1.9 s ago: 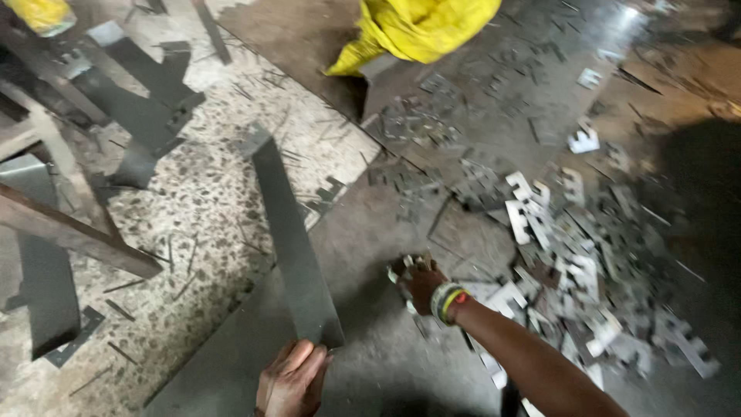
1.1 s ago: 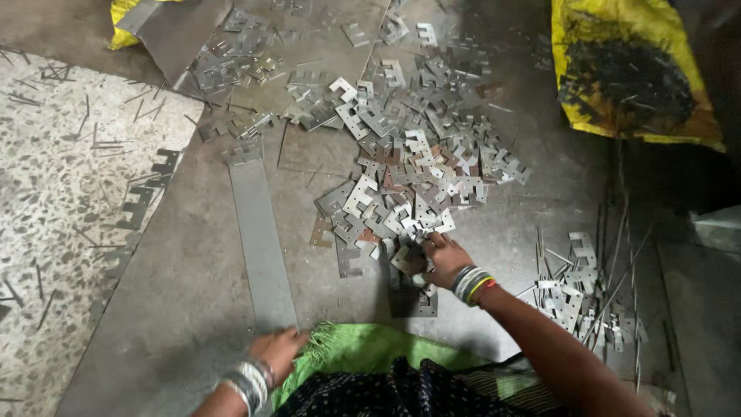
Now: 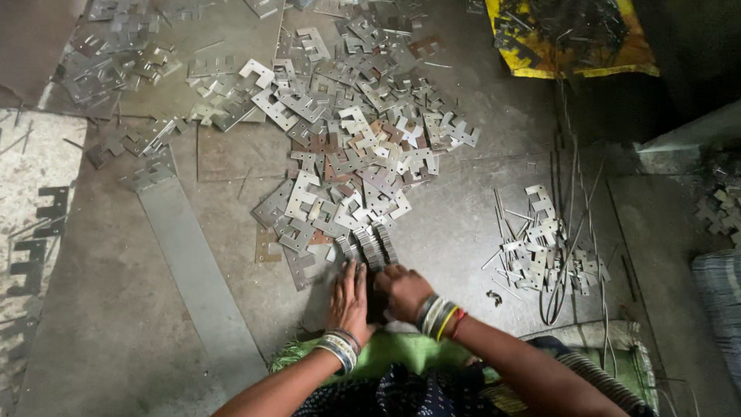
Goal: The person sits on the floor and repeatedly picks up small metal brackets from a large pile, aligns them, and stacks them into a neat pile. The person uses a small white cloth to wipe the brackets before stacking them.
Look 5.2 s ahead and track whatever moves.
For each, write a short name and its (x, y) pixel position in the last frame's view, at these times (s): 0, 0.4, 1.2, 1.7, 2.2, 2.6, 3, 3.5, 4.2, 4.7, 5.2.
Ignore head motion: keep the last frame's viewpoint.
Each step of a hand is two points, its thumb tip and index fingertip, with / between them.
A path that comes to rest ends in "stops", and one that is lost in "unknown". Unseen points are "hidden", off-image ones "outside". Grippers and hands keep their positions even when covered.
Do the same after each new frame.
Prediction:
thick aligned stack of metal brackets: (372, 269) (379, 279) (371, 300) (244, 308) (164, 262) (171, 195) stops
small handful of dull metal brackets: hidden hidden hidden (129, 132) (129, 132) (129, 132) (128, 129) (144, 129) (149, 140) (132, 139) (137, 109)
left hand: (374, 325)/(359, 262) (349, 303)/(344, 260) (365, 336)/(348, 284) (270, 405)/(275, 384) (283, 392)/(281, 380) (262, 377)/(248, 357) (235, 282)/(193, 250) (236, 274)/(201, 251) (240, 278)/(207, 255) stops
right hand: (391, 302)/(378, 282) (349, 253)/(352, 222) (391, 317)/(382, 276) (270, 331)/(264, 286) (193, 273)/(166, 236) (189, 183)/(178, 134) (182, 143)/(149, 123) (181, 128)/(160, 116) (163, 155)/(175, 125) (152, 133)/(130, 127) (156, 102)/(139, 103)

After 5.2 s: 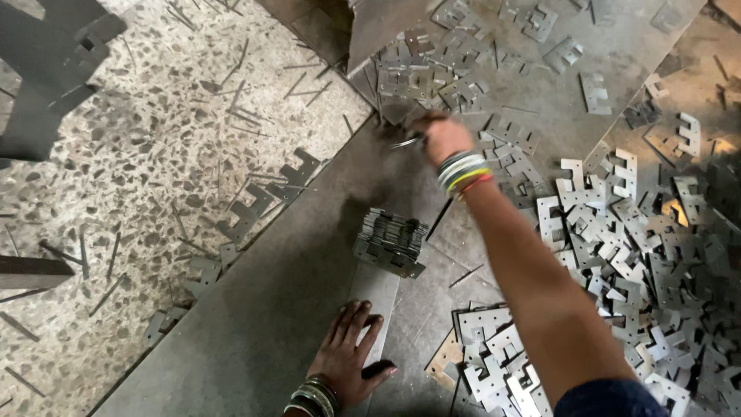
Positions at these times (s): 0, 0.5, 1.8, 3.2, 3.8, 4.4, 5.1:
small handful of dull metal brackets: (408, 131) (551, 248) hidden hidden hidden hidden hidden
left hand: (392, 370)/(375, 316) (390, 369)/(374, 318) (526, 331)/(524, 309) outside outside outside outside
right hand: (429, 139)/(413, 128) (573, 259)/(550, 241) outside outside outside outside outside

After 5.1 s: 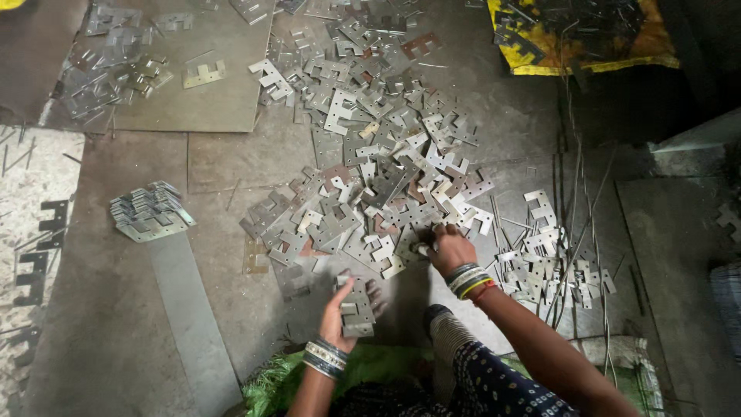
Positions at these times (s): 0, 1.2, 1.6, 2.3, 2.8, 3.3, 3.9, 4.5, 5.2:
loose bunch of E-shaped metal brackets: (355, 307) (361, 311) (366, 311) (373, 310) (378, 307) (369, 304) (366, 302) (356, 306) (355, 307)
left hand: (349, 281)/(362, 281) (356, 288)/(369, 284) (364, 285)/(376, 289) (371, 289)/(383, 288) (352, 281)/(375, 282) (369, 299)/(363, 288) (373, 301)/(362, 287) (335, 281)/(357, 285) (341, 286)/(362, 291)
right hand: (430, 250)/(437, 234) (436, 247)/(421, 232) (439, 252)/(430, 249) (468, 266)/(465, 252) (422, 271)/(418, 257) (425, 286)/(432, 267) (421, 298)/(407, 280) (407, 309)/(398, 293) (434, 269)/(434, 259)

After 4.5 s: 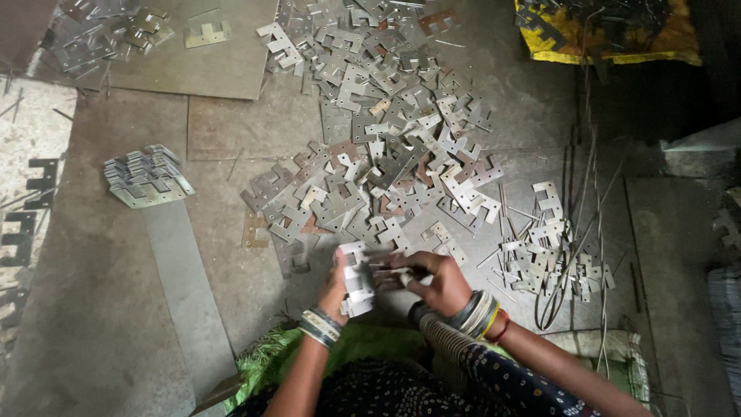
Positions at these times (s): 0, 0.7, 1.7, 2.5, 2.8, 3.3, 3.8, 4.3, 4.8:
loose bunch of E-shaped metal brackets: (357, 279) (356, 280) (347, 275) (339, 271) (350, 274) (354, 264) (342, 265) (338, 269) (333, 277)
left hand: (338, 253)/(358, 258) (344, 258)/(364, 264) (324, 252)/(356, 254) (316, 251)/(336, 251) (346, 255)/(355, 251) (341, 242)/(352, 242) (305, 243)/(345, 239) (304, 245)/(341, 247) (326, 262)/(337, 258)
right hand: (410, 284)/(402, 268) (438, 248)/(438, 238) (406, 264)/(403, 255) (378, 208)/(366, 193) (442, 150)/(448, 139) (418, 200)/(412, 189) (397, 206)/(391, 185) (402, 196)/(377, 192) (380, 195)/(393, 170)

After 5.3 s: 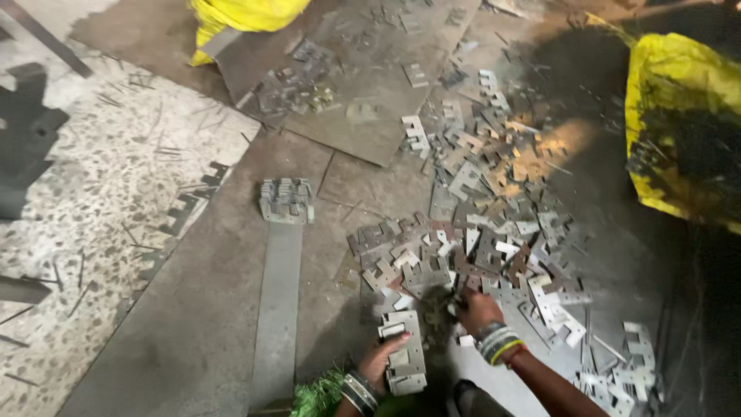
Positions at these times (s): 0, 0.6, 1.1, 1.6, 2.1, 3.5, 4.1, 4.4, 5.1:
loose bunch of E-shaped metal brackets: (403, 350) (388, 355) (395, 353) (387, 349) (421, 344) (456, 341) (450, 345) (449, 337) (447, 332)
left hand: (402, 340)/(411, 338) (391, 335)/(394, 332) (396, 342)/(399, 336) (391, 344)/(387, 333) (426, 328)/(427, 327) (461, 329)/(461, 325) (447, 314)/(455, 318) (434, 304)/(450, 321) (438, 306)/(449, 312)
right hand: (456, 309)/(462, 299) (432, 320)/(455, 285) (441, 320)/(440, 313) (370, 111)/(367, 96) (482, 251)/(477, 245) (566, 304)/(558, 297) (527, 302)/(523, 284) (523, 323)/(508, 315) (530, 264)/(533, 265)

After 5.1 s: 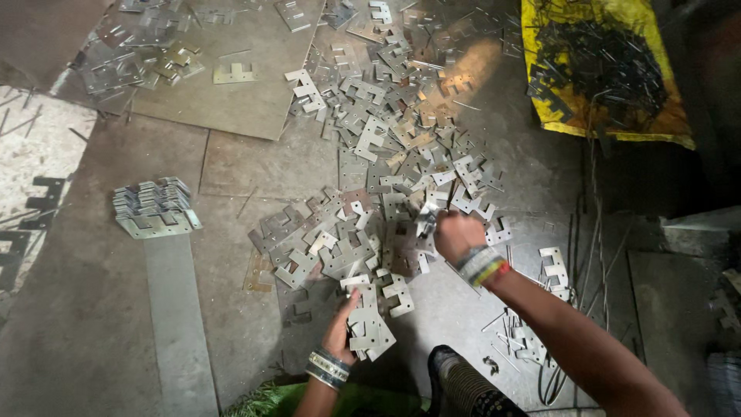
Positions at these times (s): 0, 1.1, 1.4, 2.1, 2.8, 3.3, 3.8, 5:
loose bunch of E-shaped metal brackets: (367, 320) (360, 320) (358, 323) (359, 327) (345, 329) (340, 326) (349, 323) (340, 333)
left hand: (353, 294)/(367, 296) (347, 296)/(358, 295) (351, 307)/(357, 303) (353, 313)/(364, 311) (326, 313)/(341, 306) (334, 316)/(339, 309) (328, 305)/(345, 299) (329, 318)/(339, 316)
right hand: (442, 228)/(446, 227) (424, 287)/(399, 278) (423, 290)/(410, 278) (408, 260)/(404, 248) (381, 281)/(387, 270) (392, 259)/(405, 249) (420, 268)/(401, 258) (411, 261)/(406, 253)

